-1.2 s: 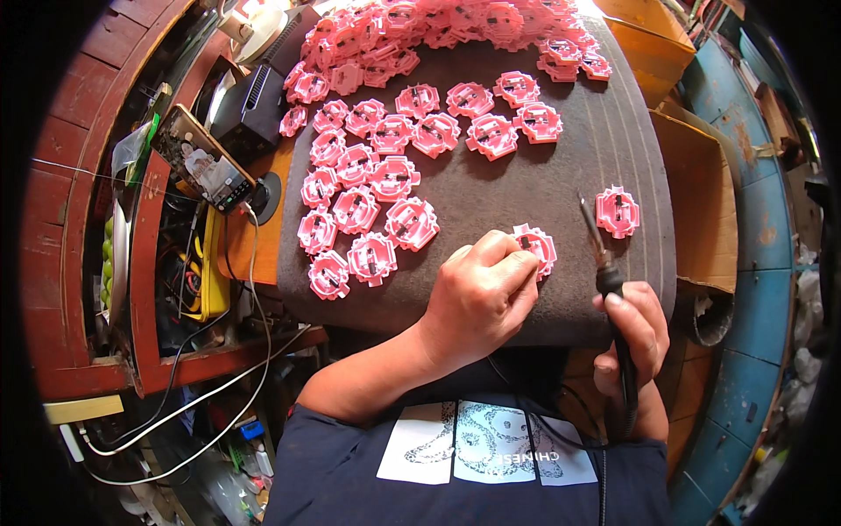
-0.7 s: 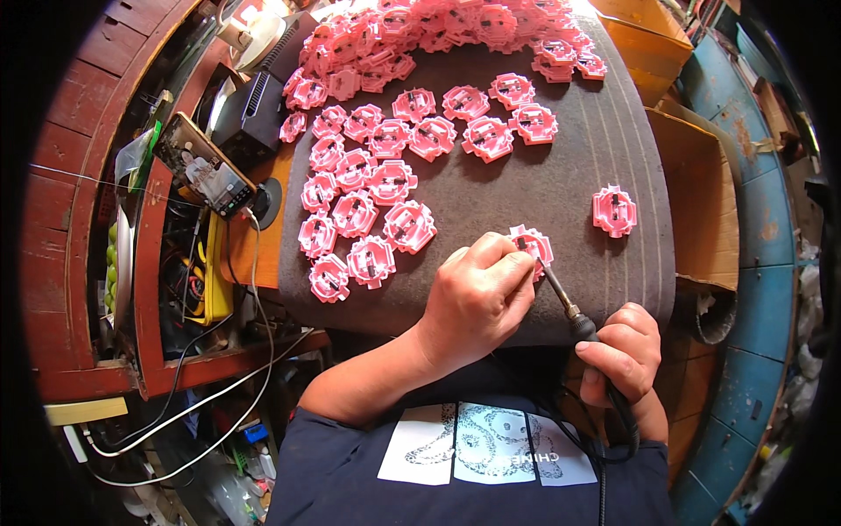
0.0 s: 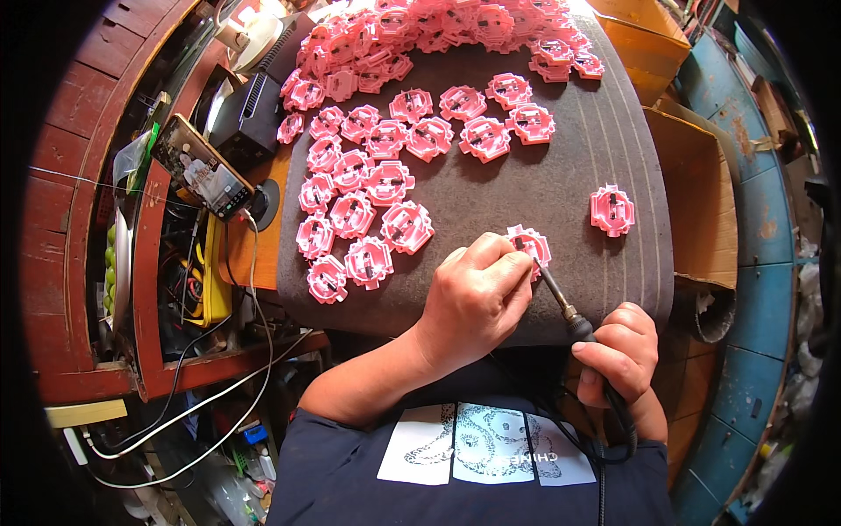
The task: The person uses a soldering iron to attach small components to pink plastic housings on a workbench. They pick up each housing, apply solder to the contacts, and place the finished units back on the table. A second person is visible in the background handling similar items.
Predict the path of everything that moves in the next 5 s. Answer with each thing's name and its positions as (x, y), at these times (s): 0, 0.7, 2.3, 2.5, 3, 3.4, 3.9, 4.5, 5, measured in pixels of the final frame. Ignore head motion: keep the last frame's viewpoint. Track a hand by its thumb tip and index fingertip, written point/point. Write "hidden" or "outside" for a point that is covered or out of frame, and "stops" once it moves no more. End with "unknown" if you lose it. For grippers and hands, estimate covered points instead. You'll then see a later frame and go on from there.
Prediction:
black soldering iron: (580, 327) (603, 263) (562, 201) (572, 192) (623, 207) (606, 211) (582, 221) (614, 261) (589, 246)
pink plastic housing: (527, 250) (526, 251) (528, 249) (539, 241) (587, 204) stops
pink plastic housing: (485, 138) (485, 138) (485, 138) (485, 138) (522, 208) (533, 250) stops
left hand: (525, 274)/(531, 266) (525, 276)/(530, 265) (528, 274)/(531, 257) (520, 231)/(519, 209) (518, 232)/(517, 223) (516, 281)/(536, 262) (525, 290)/(536, 261) (534, 274)/(535, 265) (532, 274)/(535, 263)
right hand: (578, 359)/(576, 345) (576, 301)/(580, 281) (542, 270)/(532, 234) (558, 258)/(547, 220) (568, 261)/(587, 230) (562, 267)/(570, 246) (543, 284)/(545, 261) (549, 300)/(561, 288) (538, 302)/(549, 278)

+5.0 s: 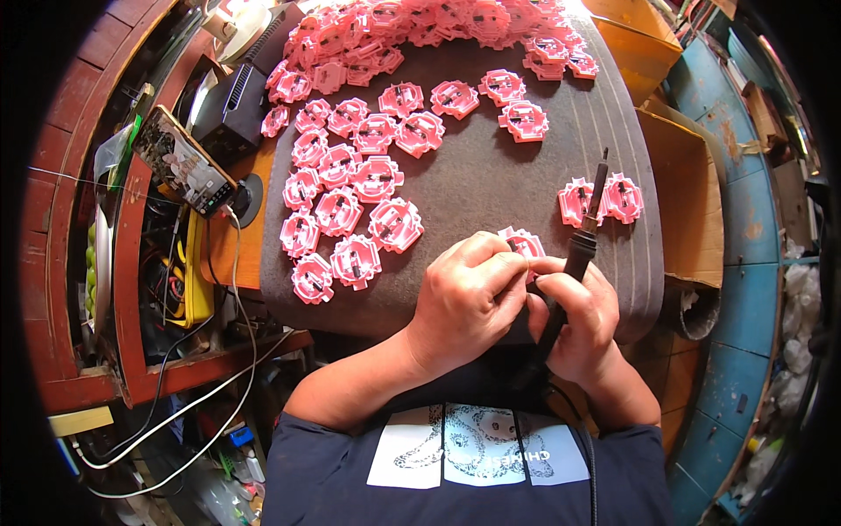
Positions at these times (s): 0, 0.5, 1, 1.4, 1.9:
black soldering iron: (582, 246) (584, 310) (577, 328) (578, 328) (593, 241)
right hand: (529, 302)/(543, 278) (578, 356)/(588, 319) (577, 358)/(578, 342) (577, 360)/(582, 342) (554, 298)/(562, 269)

